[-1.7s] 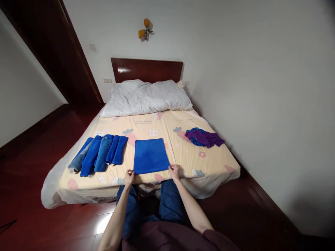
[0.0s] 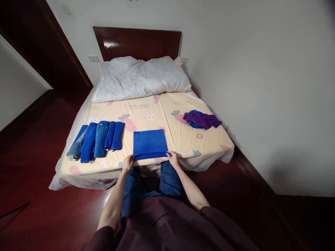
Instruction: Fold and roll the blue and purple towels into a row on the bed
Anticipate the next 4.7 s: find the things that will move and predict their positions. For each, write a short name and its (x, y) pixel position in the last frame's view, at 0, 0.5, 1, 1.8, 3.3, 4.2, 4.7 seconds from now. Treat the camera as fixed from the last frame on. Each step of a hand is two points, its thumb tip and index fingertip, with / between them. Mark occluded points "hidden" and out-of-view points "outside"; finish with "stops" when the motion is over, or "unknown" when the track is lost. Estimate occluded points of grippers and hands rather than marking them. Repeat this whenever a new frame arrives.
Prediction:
right hand: (167, 153)/(166, 152) (167, 149)/(167, 150) (166, 148)/(167, 150) (163, 156)/(160, 150) (168, 153)/(170, 156) (168, 151)/(169, 156) (169, 155)/(167, 151)

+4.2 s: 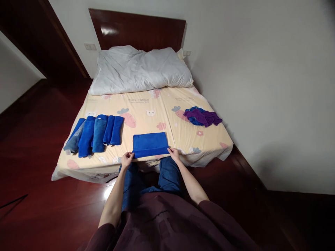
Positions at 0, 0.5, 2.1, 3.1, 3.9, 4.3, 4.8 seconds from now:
blue towel: (151, 145) (151, 144) (151, 148) (151, 148) (149, 152) stops
left hand: (134, 152)/(132, 154) (137, 158)/(137, 151) (134, 155)/(134, 156) (137, 159)/(139, 150) (133, 156)/(132, 158) (132, 154)/(132, 155) (144, 155)/(141, 147)
right hand: (168, 148)/(169, 152) (169, 151)/(167, 147) (169, 150)/(170, 153) (165, 154)/(159, 148) (165, 149)/(166, 150) (164, 147)/(166, 149) (151, 153)/(150, 146)

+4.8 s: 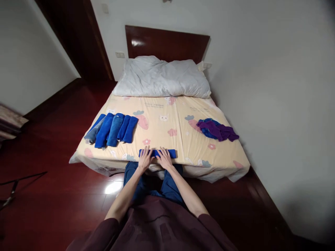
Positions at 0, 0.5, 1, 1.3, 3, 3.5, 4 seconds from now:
blue towel: (157, 153) (158, 156) (159, 155) (159, 153) (117, 127) (118, 128) (122, 123)
left hand: (152, 157)/(150, 149) (141, 166)/(140, 160) (146, 151)/(144, 155) (146, 147)/(144, 150) (122, 131)/(117, 128) (122, 121)/(112, 115) (126, 134)/(128, 128)
right hand: (159, 156)/(159, 149) (175, 152)/(173, 148) (174, 155)/(171, 150) (174, 158)/(170, 153) (112, 139)/(116, 134) (121, 135)/(133, 128) unknown

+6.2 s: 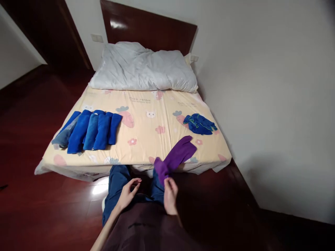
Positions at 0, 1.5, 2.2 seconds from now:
purple towel: (174, 158) (127, 196) (129, 200)
left hand: (140, 185)/(141, 180) (110, 189)/(113, 190) (133, 192)/(138, 189)
right hand: (169, 177)/(168, 177) (145, 180)/(144, 181) (138, 196)/(135, 197)

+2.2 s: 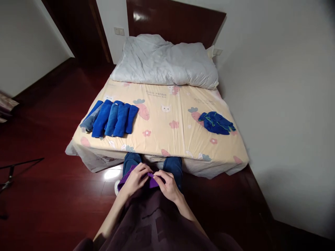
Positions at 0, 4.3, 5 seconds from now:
purple towel: (147, 180) (185, 124) (172, 133)
left hand: (149, 175)/(153, 173) (120, 95)/(120, 94) (132, 143)/(132, 144)
right hand: (155, 178)/(152, 178) (254, 117)/(253, 115) (212, 150)/(210, 150)

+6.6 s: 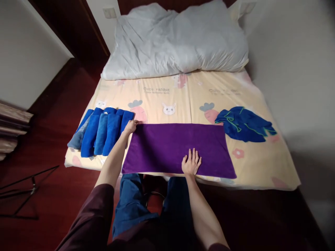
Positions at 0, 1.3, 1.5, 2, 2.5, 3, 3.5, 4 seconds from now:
purple towel: (177, 149) (174, 147) (168, 145) stops
left hand: (137, 124)/(139, 123) (151, 132)/(152, 125) (160, 139)/(158, 131) (160, 137)/(158, 128) (160, 138)/(159, 128) (162, 137)/(160, 126) (160, 138)/(159, 129) (161, 139)/(159, 130)
right hand: (186, 157)/(189, 148) (187, 155)/(189, 147) (187, 154)/(190, 146) (224, 132)/(224, 125) (229, 119)/(231, 113) (214, 132)/(215, 125) (216, 143)/(217, 134) (217, 158)/(217, 147)

